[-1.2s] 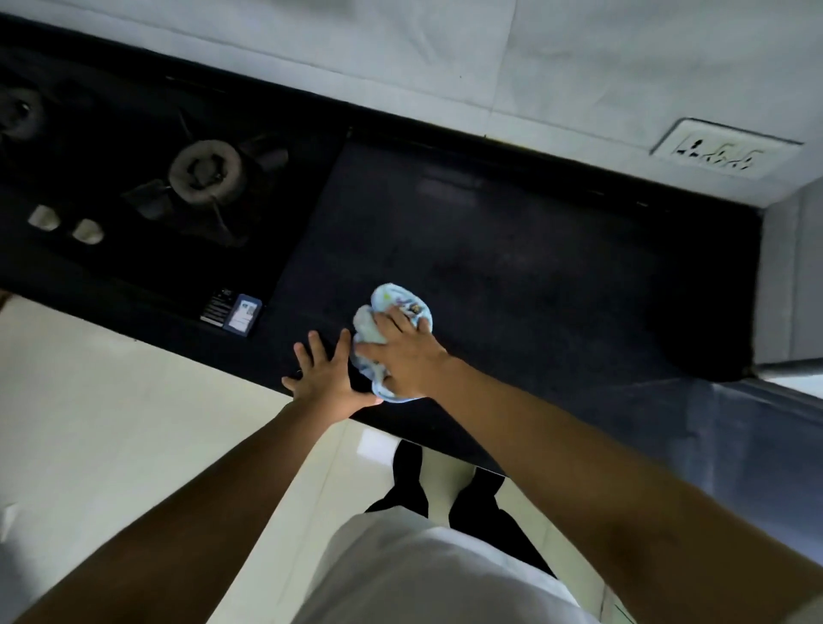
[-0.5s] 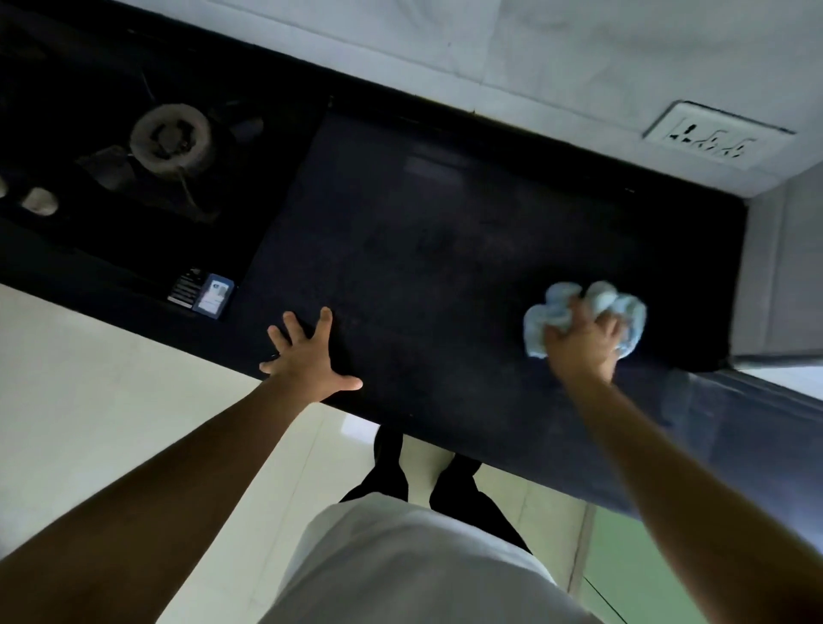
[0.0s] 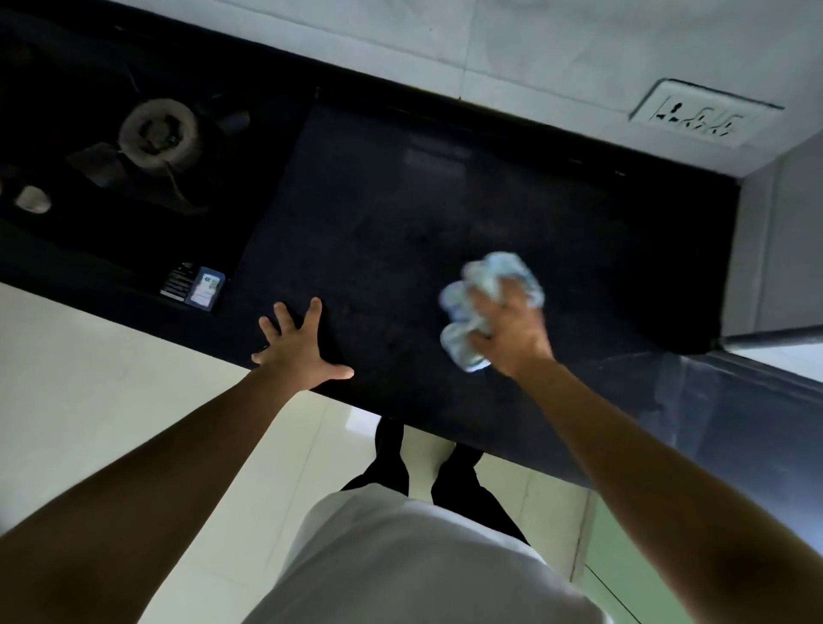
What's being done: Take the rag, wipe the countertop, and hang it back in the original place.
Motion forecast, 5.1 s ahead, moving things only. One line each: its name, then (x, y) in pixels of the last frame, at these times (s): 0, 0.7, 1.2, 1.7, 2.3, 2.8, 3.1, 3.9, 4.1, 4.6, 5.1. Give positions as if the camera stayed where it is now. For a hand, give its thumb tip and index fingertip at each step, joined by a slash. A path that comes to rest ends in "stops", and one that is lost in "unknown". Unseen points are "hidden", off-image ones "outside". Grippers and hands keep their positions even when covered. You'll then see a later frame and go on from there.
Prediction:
light blue patterned rag: (489, 306) (431, 299) (405, 390) (563, 387) (430, 369) (433, 366) (432, 363) (598, 188) outside outside outside
left hand: (352, 373)/(315, 298) (352, 375)/(317, 299) (352, 375)/(316, 299) (352, 375)/(316, 299) (357, 384)/(344, 330) (384, 431)/(402, 411) (417, 427)/(418, 407) outside outside unknown
right hand: (459, 339)/(459, 319) (503, 308)/(500, 293) (419, 441)/(394, 403) (520, 391)/(558, 373) (442, 428)/(432, 395) (441, 451)/(427, 436) (439, 397)/(441, 401) outside outside unknown

